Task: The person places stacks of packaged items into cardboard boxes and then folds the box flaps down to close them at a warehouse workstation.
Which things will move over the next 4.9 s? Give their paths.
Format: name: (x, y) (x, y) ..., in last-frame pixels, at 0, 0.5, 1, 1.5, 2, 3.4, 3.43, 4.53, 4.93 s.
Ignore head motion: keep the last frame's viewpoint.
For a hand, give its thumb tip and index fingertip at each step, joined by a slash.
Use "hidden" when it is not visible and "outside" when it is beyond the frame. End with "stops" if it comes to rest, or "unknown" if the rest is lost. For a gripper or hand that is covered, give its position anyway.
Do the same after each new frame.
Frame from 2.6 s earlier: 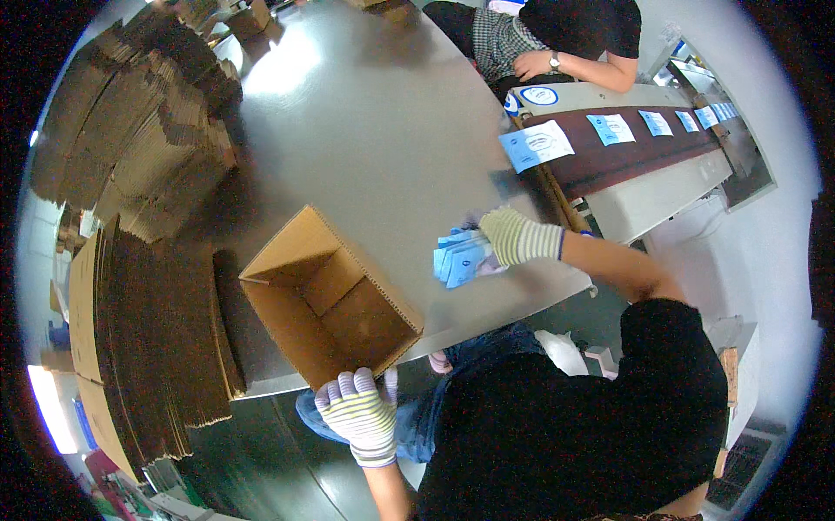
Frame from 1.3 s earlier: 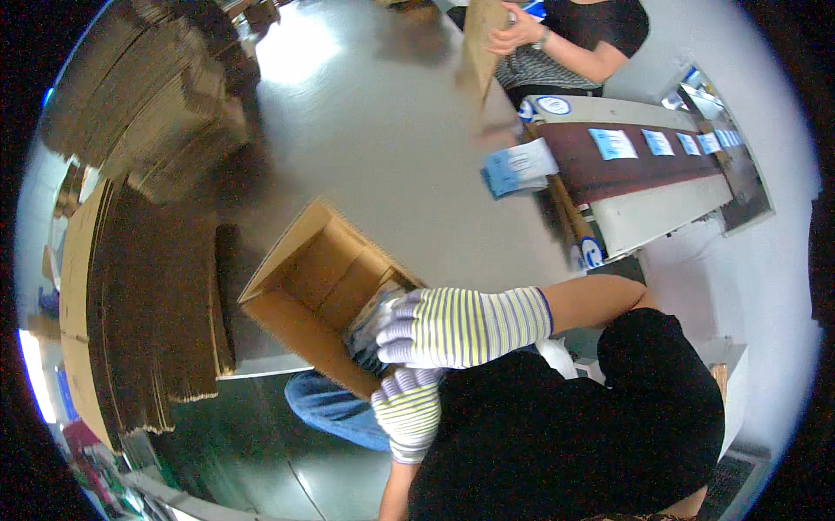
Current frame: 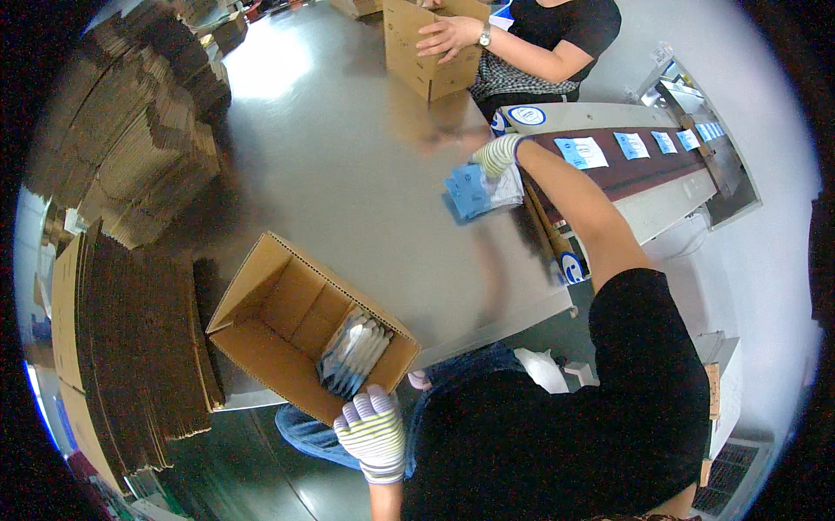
brown cardboard box: (311, 326) (296, 338) (293, 347) (290, 333) (317, 332) (321, 337) (319, 338) (267, 348) (310, 265)
stack of blue and white packets: (483, 189) (464, 266) (289, 344) (316, 327) (316, 327) (316, 327) (316, 327) (316, 327) hidden
stack of blue and white packets: hidden hidden (481, 192) (481, 192) (481, 192) (459, 277) (456, 286) (309, 339) (309, 339)
left hand: (382, 394)/(371, 390) (387, 390)/(375, 388) (391, 400)/(383, 392) (387, 395)/(379, 397) (380, 394)/(368, 392) (388, 391)/(377, 397) (387, 391)/(376, 398) (374, 403)/(361, 398) (350, 398)/(329, 382)
right hand: (487, 172)/(480, 169) (475, 282)/(461, 246) (314, 346)/(283, 324) (392, 399)/(353, 381) (386, 308)/(371, 288) (467, 299)/(458, 268) (464, 309)/(452, 275) (366, 407)/(340, 364) (356, 326)/(345, 312)

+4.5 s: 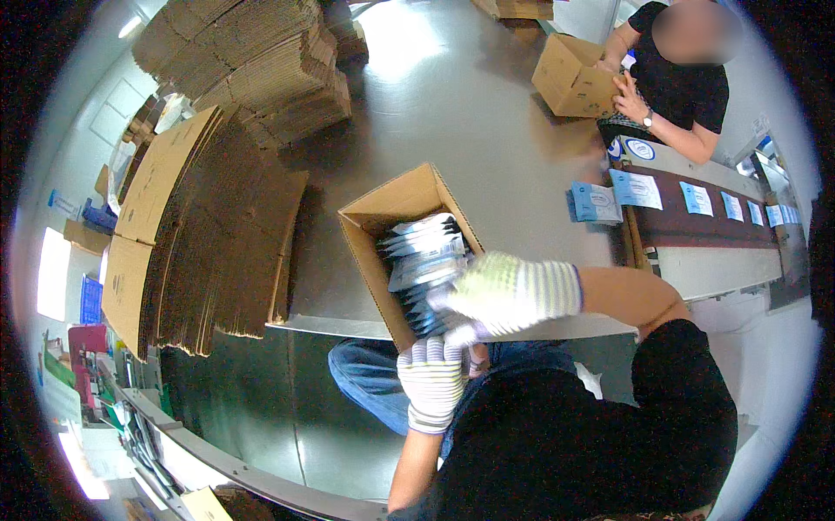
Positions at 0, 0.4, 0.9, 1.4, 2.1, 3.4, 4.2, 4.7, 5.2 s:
brown cardboard box: (412, 254) (460, 203) outside outside outside hidden hidden hidden hidden
brown cardboard box: (138, 234) (138, 234) (138, 234) (144, 209) (460, 244) (435, 269) (436, 271) (433, 265) (413, 269)
left hand: (459, 349)/(453, 339) (445, 335)/(439, 311) (235, 325)/(211, 306) (150, 313)/(139, 301) (336, 341)/(327, 310) (451, 289)/(453, 270) (449, 332)/(445, 308) (391, 348)/(387, 316) (431, 353)/(422, 337)
right hand: (460, 345)/(446, 302) (470, 274)/(463, 260) (453, 260)/(446, 233) (458, 285)/(454, 262) (589, 147)/(572, 134) (470, 216)/(477, 202) (417, 296)/(433, 263) (442, 296)/(463, 280) (443, 245)/(436, 230)

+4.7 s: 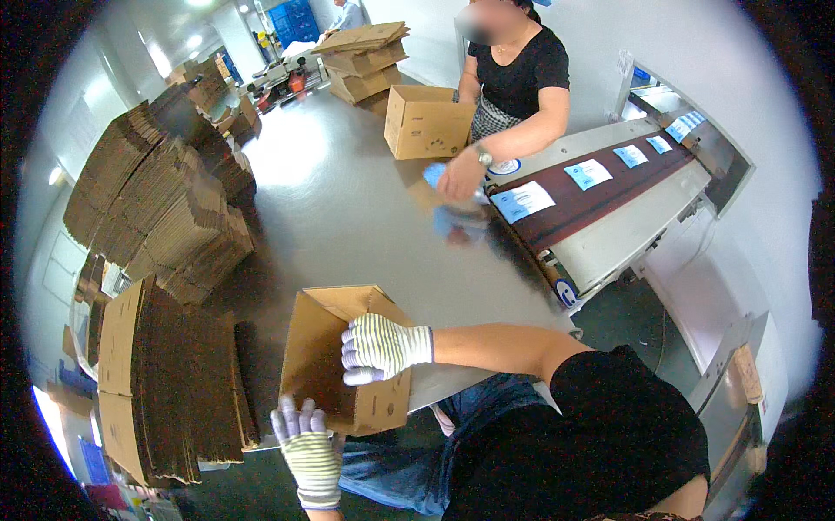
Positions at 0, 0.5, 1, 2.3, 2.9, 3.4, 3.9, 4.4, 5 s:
brown cardboard box: (346, 361) (333, 370) (328, 369) (332, 371) (326, 369) stops
left hand: (337, 438)/(319, 414) (368, 432)/(352, 422) (361, 427)/(346, 427) (340, 425)/(337, 426) (352, 425)/(343, 429) (342, 428)/(343, 431) (359, 430)/(347, 430) (366, 421)/(350, 440) (364, 415)/(352, 435)
right hand: (349, 385)/(364, 366) (339, 344)/(330, 334) (329, 347)/(320, 339) (328, 346)/(315, 340) (328, 341)/(316, 337) (327, 342)/(319, 341) (326, 343)/(308, 326) (393, 367)/(387, 359) (456, 229)/(461, 221)

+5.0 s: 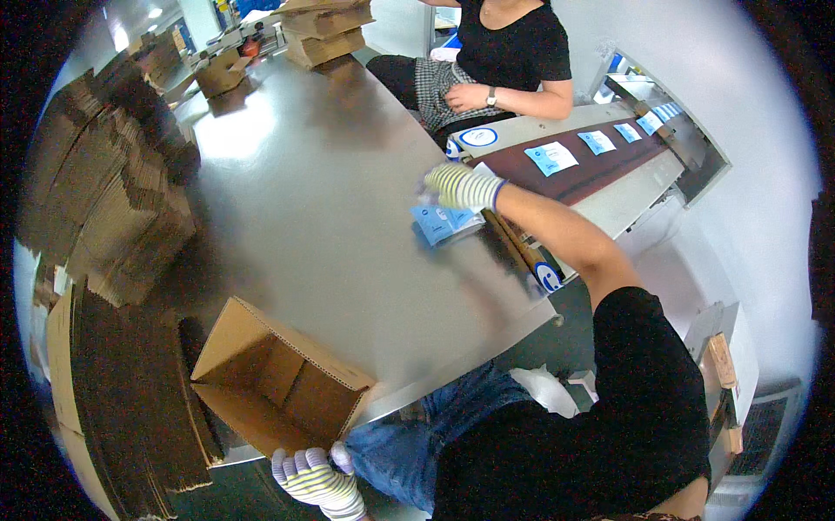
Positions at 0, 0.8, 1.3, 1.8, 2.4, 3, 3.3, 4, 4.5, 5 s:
brown cardboard box: (280, 382) (278, 380) (275, 381) (304, 395) (296, 368) (296, 372) (290, 380) (294, 386) (294, 388) (287, 395)
stack of blue and white packets: (447, 220) (450, 215) (398, 301) (336, 402) (351, 407) stops
stack of blue and white packets: hidden hidden (452, 215) (452, 215) (452, 215) (452, 215) (452, 215) (449, 237) (295, 400) (321, 391)
left hand: (336, 436)/(324, 458) (332, 439)/(323, 458) (352, 435)/(335, 458) (409, 444)/(391, 467) outside outside (356, 459)/(331, 465) (382, 454)/(363, 467) (387, 466)/(381, 465) (400, 462)/(376, 468)
right hand: (424, 203)/(428, 194) (459, 221)/(448, 205) (418, 325)/(394, 283) (342, 419)/(326, 408) (376, 427)/(366, 416) (385, 433)/(371, 424) (375, 292)/(355, 259) (460, 240)/(450, 216) (309, 424)/(270, 424) (392, 470)/(360, 453)

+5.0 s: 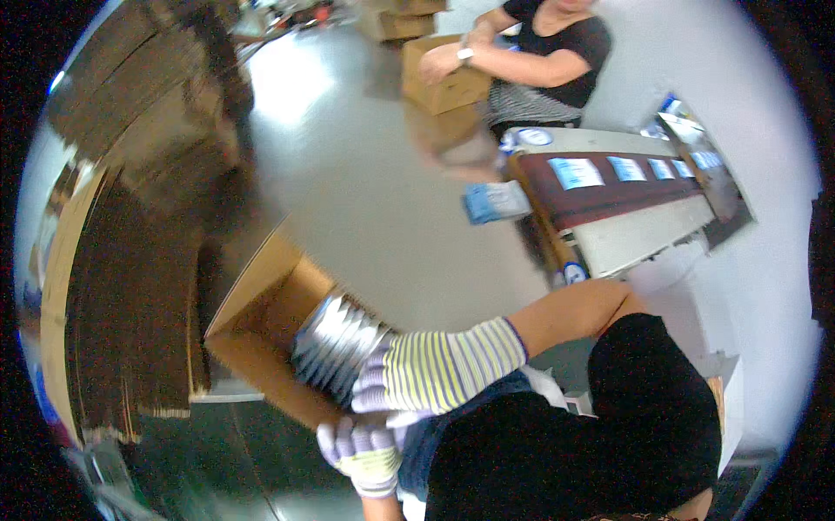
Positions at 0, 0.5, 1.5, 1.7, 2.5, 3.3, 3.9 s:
brown cardboard box: (303, 332) (348, 329) (349, 326) (353, 326) (336, 351) (324, 413) (683, 60)
stack of blue and white packets: (496, 202) (496, 202) (496, 202) (497, 209) (438, 308) (320, 338) (320, 338)
left hand: (401, 422)/(374, 425) (395, 412)/(378, 418) (393, 409)/(380, 416) (395, 406)/(380, 412) (393, 414)/(377, 420) (393, 467)/(378, 468) (486, 451)/(454, 438)
right hand: (395, 425)/(366, 401) (464, 243)/(457, 216) (506, 176)/(504, 167) (504, 201)/(499, 190) (440, 310)/(424, 309) (396, 455)/(389, 409) (391, 194)/(397, 201)

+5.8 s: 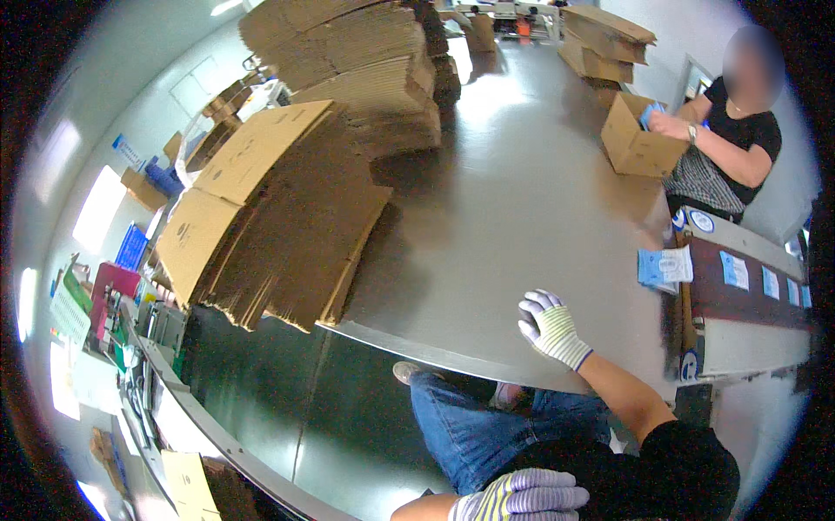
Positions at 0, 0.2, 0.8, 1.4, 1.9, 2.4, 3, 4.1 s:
brown cardboard box: (224, 195) (224, 195) (231, 197) (511, 271) (494, 300) (487, 309) (446, 296) (463, 291)
left hand: outside/(563, 506) (470, 458)/(483, 438) (210, 297)/(197, 281) (361, 344)/(371, 322) (398, 331)/(395, 317) (492, 350)/(499, 336) (449, 313)/(451, 300) (461, 366)/(444, 345)
right hand: (524, 326)/(525, 306) (527, 326)/(529, 307) (511, 328)/(514, 308) (651, 217)/(643, 198) (594, 236)/(606, 191) (529, 268)/(539, 222) (570, 257)/(570, 236) (508, 308)/(524, 299)

